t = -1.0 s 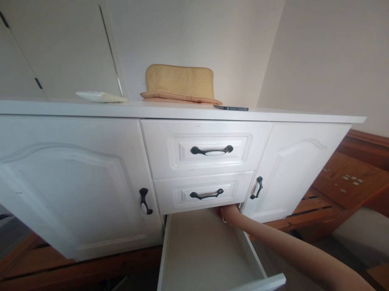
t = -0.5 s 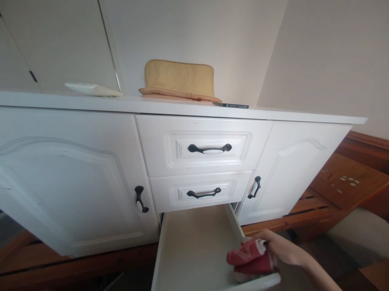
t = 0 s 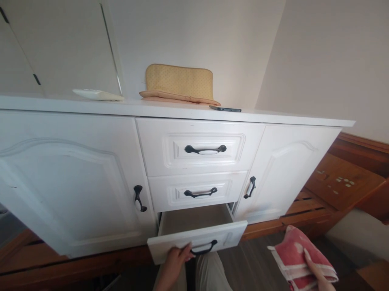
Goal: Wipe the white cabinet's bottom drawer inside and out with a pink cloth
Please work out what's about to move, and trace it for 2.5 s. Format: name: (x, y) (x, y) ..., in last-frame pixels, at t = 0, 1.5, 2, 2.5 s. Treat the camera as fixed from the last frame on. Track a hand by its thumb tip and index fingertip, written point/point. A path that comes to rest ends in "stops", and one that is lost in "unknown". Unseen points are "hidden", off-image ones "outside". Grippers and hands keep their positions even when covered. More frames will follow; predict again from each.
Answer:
pink cloth: (301, 259) (225, 224) (228, 217) (224, 264)
white bottom drawer with black handle: (198, 236) (196, 223) stops
right hand: (303, 255)/(302, 250) (228, 234)/(221, 224) (228, 220)/(227, 221) (229, 262)/(226, 255)

